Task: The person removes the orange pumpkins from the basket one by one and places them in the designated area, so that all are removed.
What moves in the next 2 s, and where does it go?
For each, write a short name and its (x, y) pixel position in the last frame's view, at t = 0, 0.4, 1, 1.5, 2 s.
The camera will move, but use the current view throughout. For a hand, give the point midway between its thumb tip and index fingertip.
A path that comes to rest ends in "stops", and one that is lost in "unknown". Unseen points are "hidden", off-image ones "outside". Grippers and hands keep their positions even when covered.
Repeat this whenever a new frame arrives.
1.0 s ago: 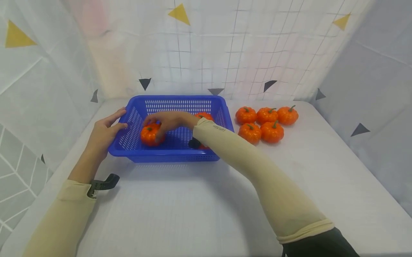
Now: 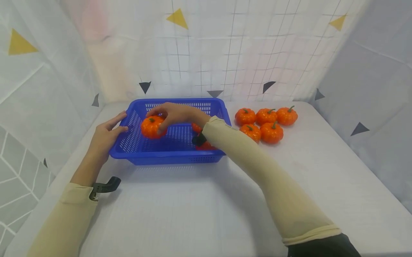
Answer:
small orange pumpkin: (154, 128) (154, 125) (158, 119) (167, 115) hidden
right hand: (155, 126) (156, 123) (160, 116) (169, 111) unknown

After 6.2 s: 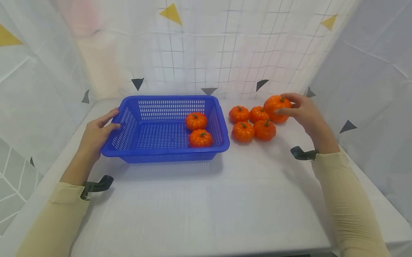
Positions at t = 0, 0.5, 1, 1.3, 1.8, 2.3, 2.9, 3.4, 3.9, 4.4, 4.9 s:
small orange pumpkin: (277, 107) (283, 111) (287, 115) (288, 118) (287, 122) (286, 126) stops
right hand: (281, 102) (286, 106) (289, 110) (291, 114) (291, 118) (291, 122) (289, 125) (289, 124) (293, 113) (280, 97) (255, 93)

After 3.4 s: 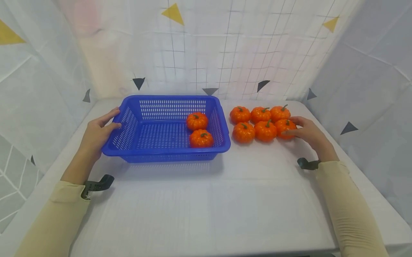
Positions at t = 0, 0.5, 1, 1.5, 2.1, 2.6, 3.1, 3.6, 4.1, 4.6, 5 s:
small orange pumpkin: (198, 121) (198, 121) (198, 121) (198, 121) (198, 121) (198, 121) (198, 121) (198, 121) (195, 124) (191, 126) (189, 123)
right hand: (290, 125) (294, 114) (281, 98) (256, 93) (220, 96) (204, 101) (198, 107) (198, 112) (194, 122) (188, 125) (187, 123)

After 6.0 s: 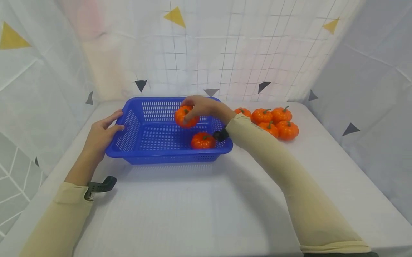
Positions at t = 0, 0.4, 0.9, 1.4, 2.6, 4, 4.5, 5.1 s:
small orange pumpkin: (187, 116) (187, 113) (189, 110) (192, 107) (215, 107) (244, 119) (249, 128) (253, 139)
right hand: (186, 115) (187, 113) (189, 109) (192, 106) (214, 104) (245, 117) (252, 126) (255, 136)

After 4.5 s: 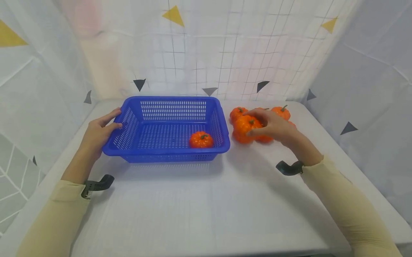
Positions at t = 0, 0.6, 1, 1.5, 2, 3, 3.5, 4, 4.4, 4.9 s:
small orange pumpkin: (248, 128) (252, 139) (251, 145) (249, 150) (248, 154) stops
right hand: (251, 125) (253, 136) (253, 141) (251, 147) (250, 150) (253, 148) (249, 136) (233, 128) (217, 125) (206, 129)

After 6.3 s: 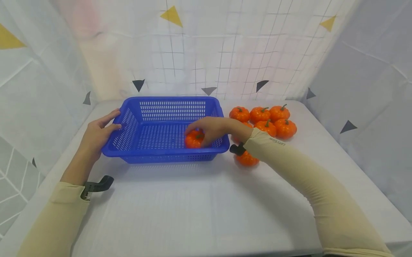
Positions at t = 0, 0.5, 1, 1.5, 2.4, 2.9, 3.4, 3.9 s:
small orange pumpkin: (196, 139) (194, 138) (193, 136) (195, 132) (205, 123) (211, 121) (219, 120) (231, 120)
right hand: (196, 142) (196, 138) (195, 136) (196, 133) (206, 122) (212, 121) (220, 119) (231, 120)

